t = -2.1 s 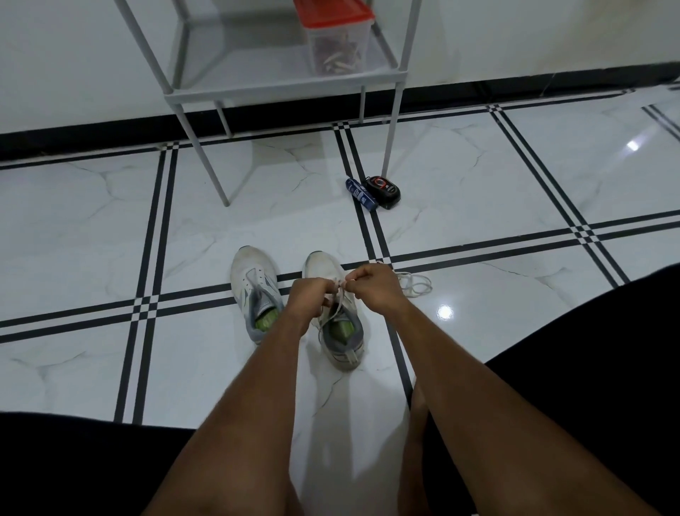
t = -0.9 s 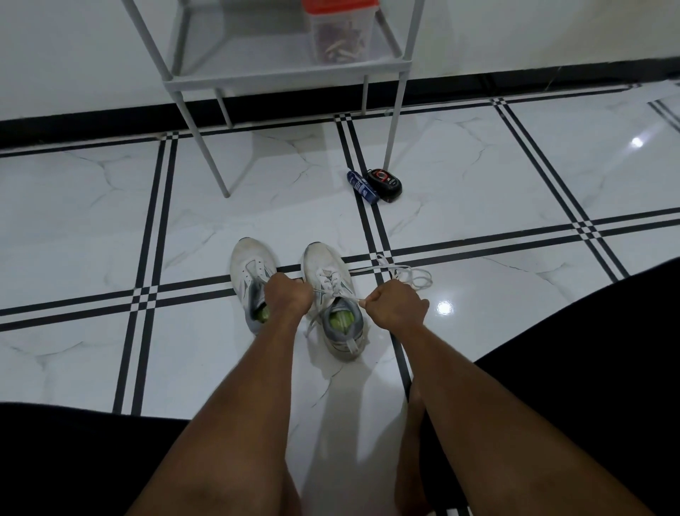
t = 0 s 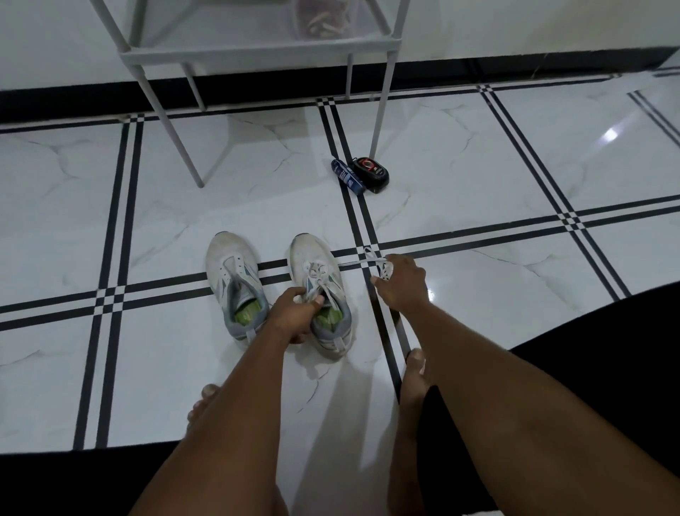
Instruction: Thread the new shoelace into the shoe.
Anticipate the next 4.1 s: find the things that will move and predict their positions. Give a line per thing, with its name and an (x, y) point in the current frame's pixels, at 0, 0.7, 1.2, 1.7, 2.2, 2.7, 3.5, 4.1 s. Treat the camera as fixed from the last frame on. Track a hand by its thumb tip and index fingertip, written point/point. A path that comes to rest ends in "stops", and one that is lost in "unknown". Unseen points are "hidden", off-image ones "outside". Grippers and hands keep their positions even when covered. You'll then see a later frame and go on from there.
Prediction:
white sneaker with green insole: (322, 295) (349, 294) (343, 305) stops
white sneaker with green insole: (236, 287) (236, 287) (236, 287) (236, 287) (239, 294) (286, 353) stops
white shoelace: (384, 269) (363, 218) (317, 230) (305, 281) (312, 299) (317, 308) (314, 321) (305, 310)
left hand: (321, 296)/(307, 291) (345, 301)/(338, 288) (256, 210)/(289, 231) (281, 260)/(282, 257) (272, 296)/(247, 286) (293, 323)/(291, 324) (297, 326)/(293, 320) (281, 326)/(295, 317)
right hand: (372, 279)/(388, 262) (350, 227)/(357, 238) (316, 233)/(321, 234) (323, 270)/(337, 236) (309, 251)/(307, 264) (307, 291)/(323, 305) (306, 315)/(311, 316) (301, 315)/(304, 317)

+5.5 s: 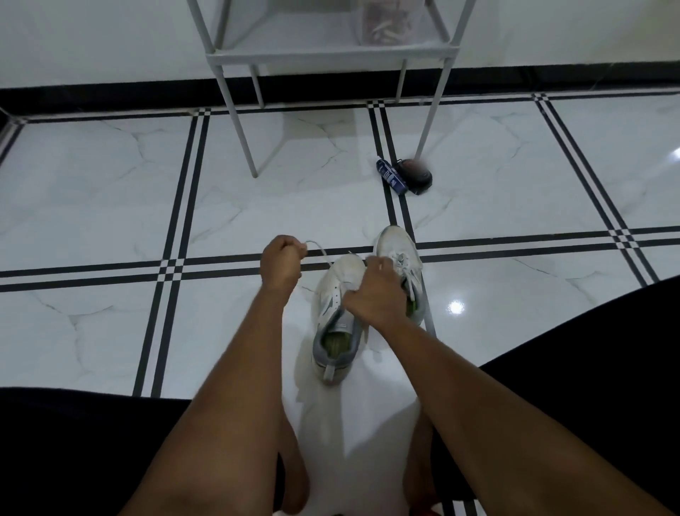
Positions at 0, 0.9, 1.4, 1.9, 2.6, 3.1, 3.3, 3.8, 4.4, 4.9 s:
white shoelace: (329, 264) (343, 288) (339, 288) (337, 293) (321, 260) (333, 296) (326, 276) (335, 286) stops
left hand: (298, 255)/(302, 247) (333, 290)/(331, 292) (326, 288)/(331, 295) (330, 299)/(335, 303) (300, 236)/(305, 229) (333, 293)/(331, 292) (317, 264)/(323, 263) (323, 276)/(326, 286) (318, 279)/(321, 284) (329, 271)/(323, 285)
right hand: (350, 296)/(369, 268) (350, 290)/(351, 297) (348, 290)/(348, 295) (340, 300)/(346, 295) (337, 322)/(361, 292) (335, 310)/(356, 299) (341, 311)/(357, 304) (340, 313)/(356, 306) stops

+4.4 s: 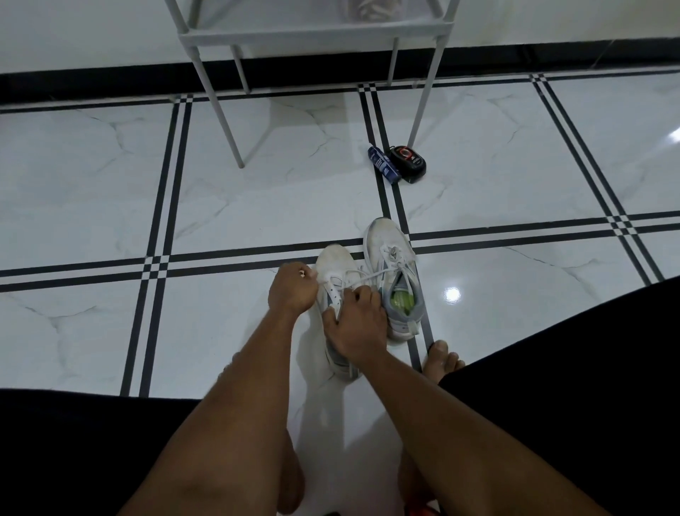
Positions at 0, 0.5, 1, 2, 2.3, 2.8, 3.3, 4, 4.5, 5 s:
white sneaker with green insole: (339, 309) (341, 310) (342, 309) (332, 311) (328, 311) (327, 311) (322, 314) (334, 318) stops
white shoelace: (329, 281) (329, 281) (311, 279) (312, 283) (305, 275) (294, 281) (302, 284) (314, 285) (332, 230) (336, 144)
left hand: (309, 274)/(312, 280) (319, 266)/(314, 280) (286, 264)/(286, 260) (308, 279)/(316, 284) (281, 270)/(288, 268) (331, 296)/(309, 296) (326, 293)/(309, 292) (311, 283)/(315, 296) (311, 178)/(325, 187) (310, 1)/(339, 35)
right hand: (332, 310)/(348, 304) (331, 310)/(348, 306) (329, 304)/(347, 302) (338, 288)/(350, 292) (337, 291)/(348, 295) (351, 278)/(353, 293) (353, 250)/(357, 263) (346, 281)/(346, 289) (347, 174)/(334, 187) (361, 30)/(344, 50)

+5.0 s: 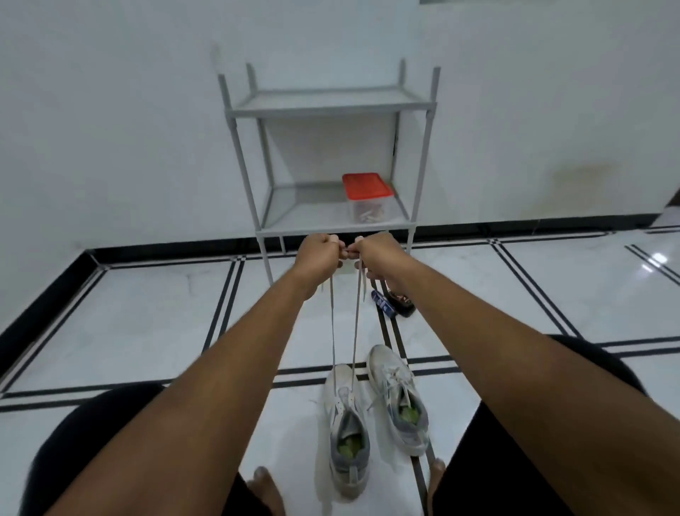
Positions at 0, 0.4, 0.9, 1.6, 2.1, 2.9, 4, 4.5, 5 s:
white sneaker with green insole: (346, 429) (346, 429) (346, 429) (346, 429) (346, 429) (345, 421) (348, 423) (346, 417) (348, 414)
white shoelace: (344, 298) (347, 276) (349, 260) (342, 259) (341, 262) (314, 376) (303, 373) stops
left hand: (333, 242)/(346, 252) (330, 208)/(341, 217) (344, 187)/(344, 185) (335, 174)/(339, 175) (332, 180)/(334, 182) (342, 410)/(333, 415) (331, 408)/(338, 408) (331, 408)/(334, 406) (333, 391)/(329, 399)
right hand: (355, 249)/(348, 256) (364, 219)/(351, 227) (360, 188)/(356, 189) (347, 187)/(341, 192) (349, 189)/(347, 190) (351, 385)/(356, 397) (343, 403)/(348, 407) (342, 411)/(356, 392) (343, 423)/(364, 417)

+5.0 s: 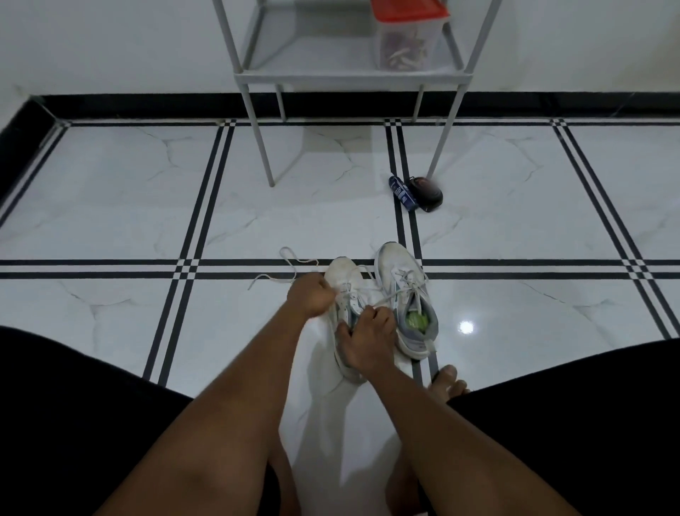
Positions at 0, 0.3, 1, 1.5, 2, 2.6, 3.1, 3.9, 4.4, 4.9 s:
white sneaker with green insole: (348, 315) (349, 314) (351, 313) (350, 313) (345, 315) (349, 316) (349, 314) (350, 312) (338, 324) (339, 324)
left hand: (333, 289)/(328, 297) (325, 297)/(319, 291) (319, 282)/(327, 291) (331, 285)/(335, 292) (291, 306)/(288, 305) (346, 297)/(350, 299) (351, 298)/(355, 300) (345, 300)/(346, 295) (333, 317)/(324, 325) (332, 314)/(327, 308)
right hand: (342, 323)/(366, 318) (342, 324)/(363, 320) (341, 323)/(363, 319) (342, 322)/(363, 318) (353, 308)/(363, 313) (366, 303)/(362, 314) (369, 304)/(365, 317) (367, 290)/(365, 314) (367, 272)/(361, 280) (346, 304)/(357, 321)

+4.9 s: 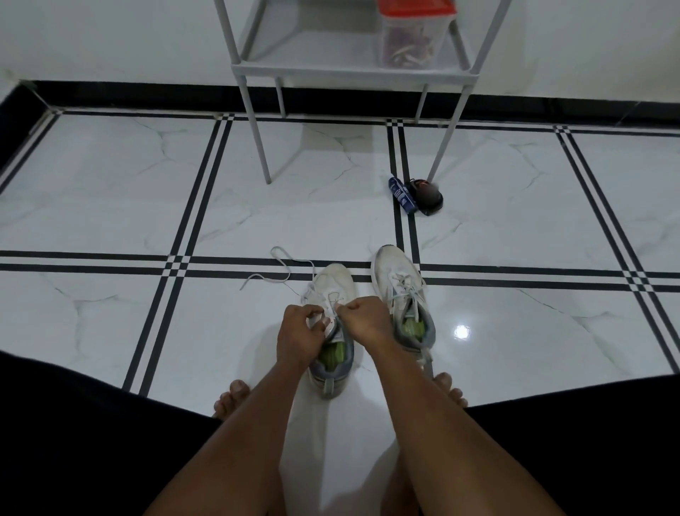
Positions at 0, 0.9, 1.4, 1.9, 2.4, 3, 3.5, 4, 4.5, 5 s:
white sneaker with green insole: (333, 330) (330, 329) (331, 336) (331, 336) (331, 336) (330, 330) (329, 330) (328, 330) (327, 327) (325, 314)
white shoelace: (300, 277) (310, 277) (341, 263) (348, 269) (352, 285) (303, 284) (293, 282) (292, 282) (291, 282) (305, 285)
left hand: (326, 319)/(322, 312) (325, 316)/(314, 311) (305, 241)/(340, 265) (335, 242)/(336, 239) (346, 292)/(349, 291) (310, 329)/(316, 321) (307, 333)/(316, 322) (310, 326)/(320, 319) (304, 326)/(317, 320) (302, 285)/(309, 289)
right hand: (340, 308)/(352, 327) (341, 290)/(340, 285) (343, 219)/(333, 230) (359, 253)/(358, 274) (379, 249)/(366, 249) (353, 299)/(345, 301) (329, 316)/(333, 322) (329, 317)/(335, 318) (334, 322)/(335, 320) (326, 330)/(353, 312)

